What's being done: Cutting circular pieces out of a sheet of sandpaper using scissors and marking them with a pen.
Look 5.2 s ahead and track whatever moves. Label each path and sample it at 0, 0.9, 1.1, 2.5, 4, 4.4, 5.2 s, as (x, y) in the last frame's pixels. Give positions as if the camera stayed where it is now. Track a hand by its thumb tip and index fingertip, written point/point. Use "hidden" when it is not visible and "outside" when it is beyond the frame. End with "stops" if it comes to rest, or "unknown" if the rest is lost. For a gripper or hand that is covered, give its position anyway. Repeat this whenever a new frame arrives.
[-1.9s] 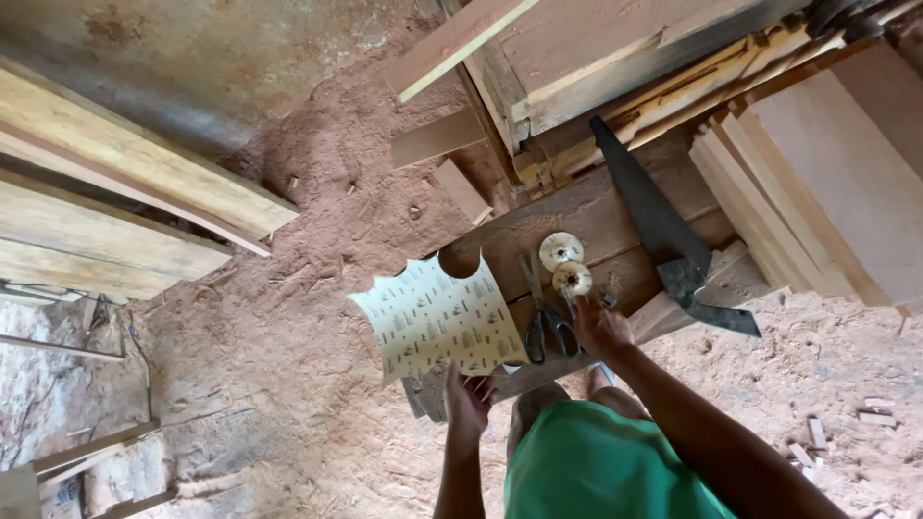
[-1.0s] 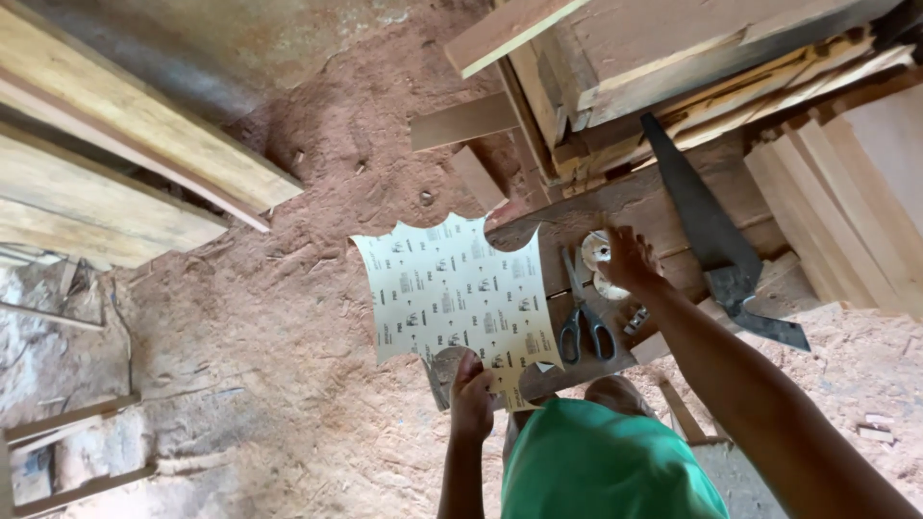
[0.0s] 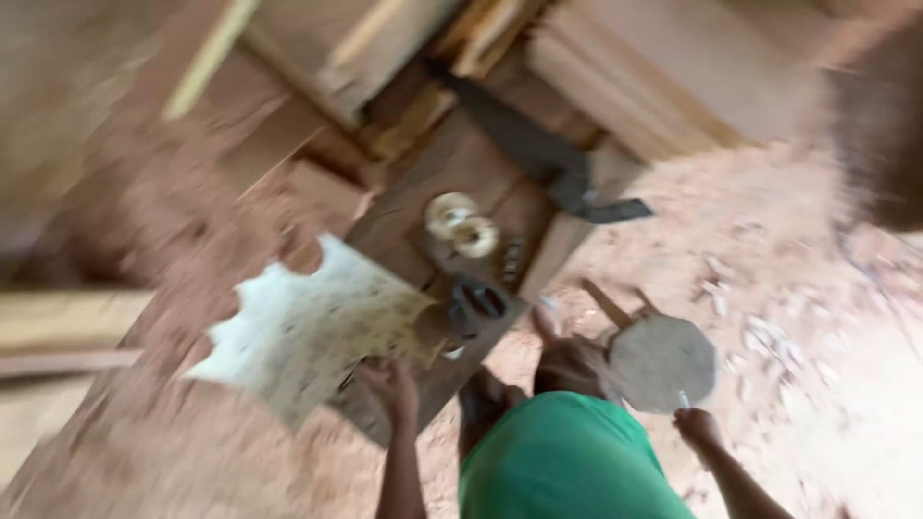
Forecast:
sandpaper sheet with circular cutouts: (314, 329) (382, 294) (398, 315) (367, 309) (390, 296) (380, 295) (445, 292)
ballpoint pen: (684, 401) (742, 466) hidden (657, 476) (595, 270) (586, 246) (596, 279)
octagonal wooden stool: (660, 363) (660, 363) (719, 414) (625, 466) hidden hidden hidden
left hand: (393, 359)/(356, 361) (424, 349)/(381, 348) (396, 354)/(388, 356) (449, 335)/(409, 339) (465, 326)/(423, 322) (455, 327)/(415, 320) (487, 350)/(450, 329)
right hand: (676, 414)/(675, 430) (735, 457)/(722, 465) (678, 463)/(698, 447) (627, 476)/(633, 488) (589, 284)/(590, 265) (578, 264)/(588, 246) (592, 297)/(578, 285)

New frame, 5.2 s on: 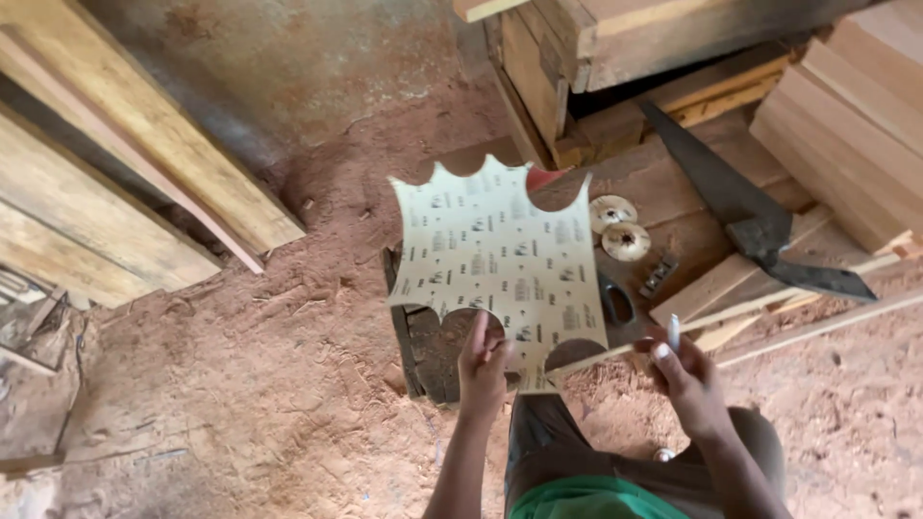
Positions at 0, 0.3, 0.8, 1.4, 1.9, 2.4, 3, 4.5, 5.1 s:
sandpaper sheet with circular cutouts: (495, 257) (522, 267) (462, 298) (451, 299) (432, 269) (424, 262) (418, 262) (474, 286) (475, 280)
ballpoint pen: (674, 333) (635, 330) (564, 339) (632, 289) (609, 201) (615, 199) (653, 181) (615, 336) (585, 339)
whitish sandpaper disc: (611, 215) (611, 215) (611, 215) (611, 215) (611, 215) (580, 219) (592, 206) (551, 329) (530, 342)
left hand: (508, 344)/(480, 303) (533, 378)/(503, 337) (535, 405)/(512, 353) (499, 376)/(501, 367) (498, 325)/(484, 330) (496, 330)/(475, 324) (492, 333)/(471, 322) (525, 372)/(527, 365) (519, 377)/(517, 366)
right hand: (661, 350)/(648, 336) (610, 354)/(602, 353) (543, 363)/(529, 360) (622, 307)/(611, 298) (595, 228)/(622, 198) (591, 238)/(628, 195) (638, 206)/(638, 198) (592, 352)/(586, 355) (567, 358)/(568, 341)

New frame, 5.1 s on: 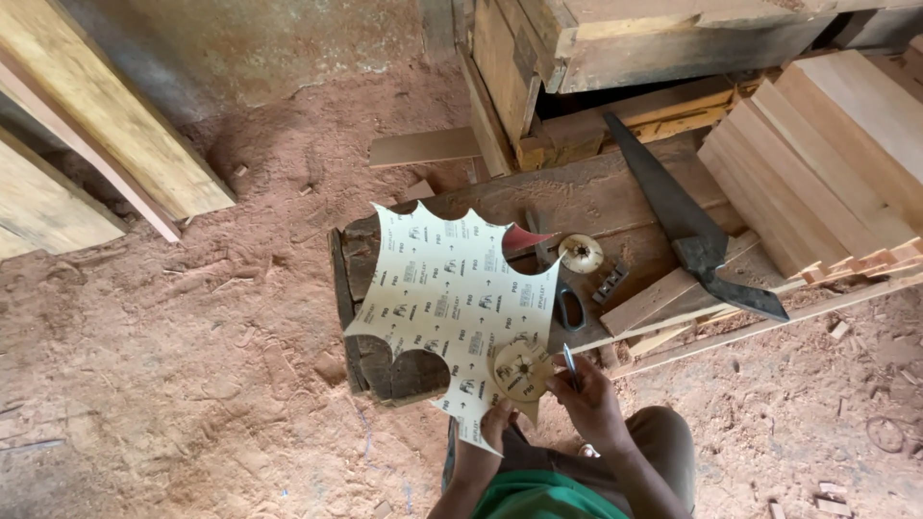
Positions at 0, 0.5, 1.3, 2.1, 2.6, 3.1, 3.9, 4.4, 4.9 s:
sandpaper sheet with circular cutouts: (454, 296) (429, 295) (426, 305) (457, 291) (456, 292) (463, 283) (457, 290) (463, 285) (455, 276)
ballpoint pen: (570, 362) (696, 261) (595, 246) (522, 366) (553, 354) (552, 352) (546, 355) (514, 362) (518, 354)
whitish sandpaper disc: (522, 369) (646, 260) (631, 259) stops
brown-stained sandpaper disc: (580, 254) (580, 254) (586, 253) (521, 358) (509, 370) (516, 359) (508, 363) (515, 368) (515, 372)
left hand: (505, 405)/(498, 391) (483, 390)/(482, 381) (489, 405)/(493, 399) (513, 405)/(511, 397) (519, 397)/(510, 392) (513, 389)/(508, 380) (517, 413)/(514, 399) (499, 393)/(510, 395) (502, 406)/(505, 392)
right hand: (552, 383)/(551, 364) (670, 279)/(679, 272) (587, 267)/(589, 258) (523, 376)/(529, 366) (547, 370)/(546, 344) (536, 375)/(550, 374) (536, 372)/(544, 345) (513, 387)/(517, 353) (511, 396)/(508, 343)

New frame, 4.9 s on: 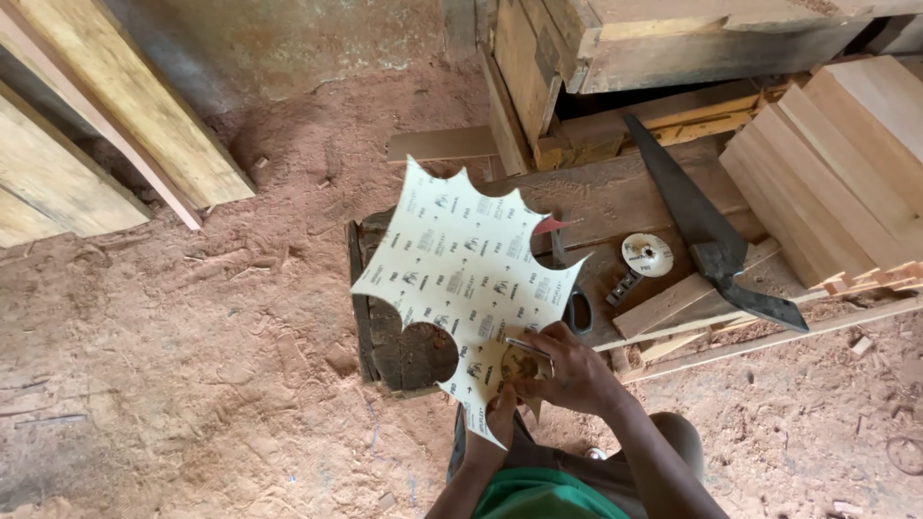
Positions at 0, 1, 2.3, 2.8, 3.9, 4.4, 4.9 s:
sandpaper sheet with circular cutouts: (464, 267) (444, 299) (476, 273) (481, 265) (481, 257) stops
ballpoint pen: (525, 346) (650, 242) (525, 390) (545, 367) (537, 366) stops
whitish sandpaper disc: (646, 255) (637, 253) (501, 375) (512, 359) (517, 359) (508, 355) (508, 354)
brown-stained sandpaper disc: (521, 365) (589, 272) stops
left hand: (509, 398)/(512, 384) (494, 391)/(500, 391) (491, 381)/(494, 376) (507, 386)/(476, 373) (515, 360)/(513, 350) (475, 352)/(482, 334) (499, 378)/(488, 333)
right hand: (517, 389)/(516, 335) (628, 259)/(663, 252) (532, 390)/(524, 381) (537, 373)/(537, 356) (531, 373)/(535, 358) (528, 369)/(532, 356) (545, 373)/(534, 360)

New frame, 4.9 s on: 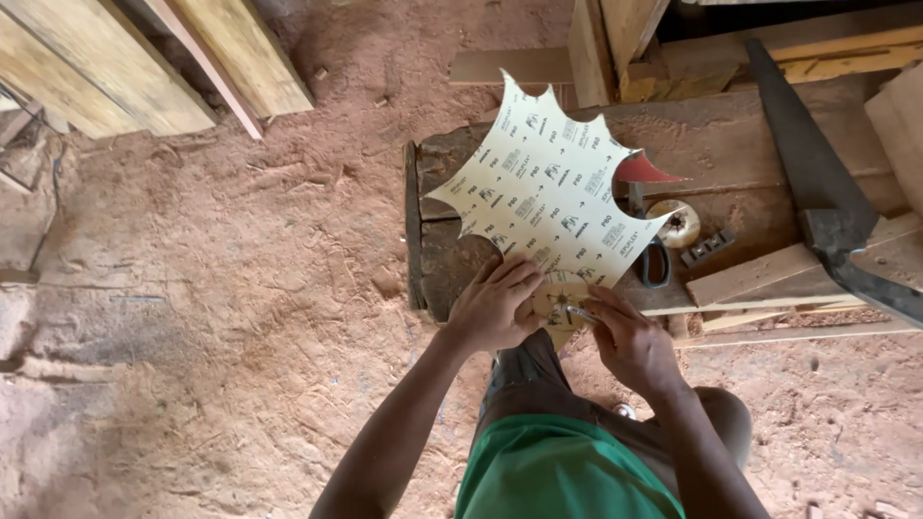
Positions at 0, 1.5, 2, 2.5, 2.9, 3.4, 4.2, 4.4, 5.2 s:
ballpoint pen: (583, 314) (597, 324) (597, 321) (588, 318) (652, 275) (649, 289) (627, 294) (615, 295) (610, 295)
left hand: (545, 321)/(542, 274) (539, 319)/(545, 276) (542, 318)/(547, 276) (560, 315)/(556, 286) (554, 322)/(551, 289) (554, 319)/(551, 286) (561, 315)/(562, 282) (561, 313)/(561, 281) (556, 313)/(554, 279)
right hand: (594, 324)/(585, 309) (578, 323)/(588, 304) (578, 324)/(588, 304) (574, 324)/(586, 305) (647, 297)/(658, 248) (621, 298)/(608, 287) (589, 302)/(586, 295) (589, 298)/(579, 294) (579, 294)/(572, 291)

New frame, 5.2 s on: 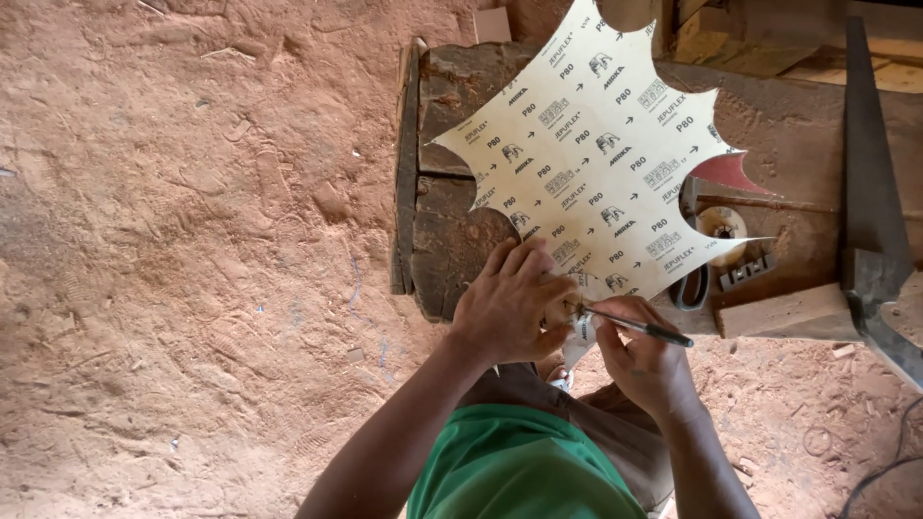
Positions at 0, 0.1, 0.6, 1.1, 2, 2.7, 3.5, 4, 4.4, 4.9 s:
ballpoint pen: (639, 326) (637, 326) (639, 323) (635, 319) (653, 254) (648, 250) (648, 266) (635, 312) (631, 322) (625, 355)
whitish sandpaper disc: (575, 307) (575, 307) (576, 304) (574, 300) (584, 288) (577, 283) (578, 294) (571, 302) (571, 301) (580, 299)
left hand: (564, 327)/(568, 287) (563, 326)/(568, 285) (564, 324)/(569, 284) (562, 322)/(566, 281) (571, 310)/(588, 280) (570, 296)/(565, 279) (570, 299)/(583, 276) (552, 293)/(579, 281) (551, 298)/(578, 284) (569, 304)/(580, 285)
right hand: (599, 314)/(594, 312) (602, 316)/(593, 311) (603, 313)/(595, 310) (600, 310)/(595, 306) (613, 263)/(612, 245) (610, 267)/(604, 247) (626, 276)/(616, 261) (617, 318)/(606, 308) (608, 327)/(601, 322) (591, 349)/(580, 341)

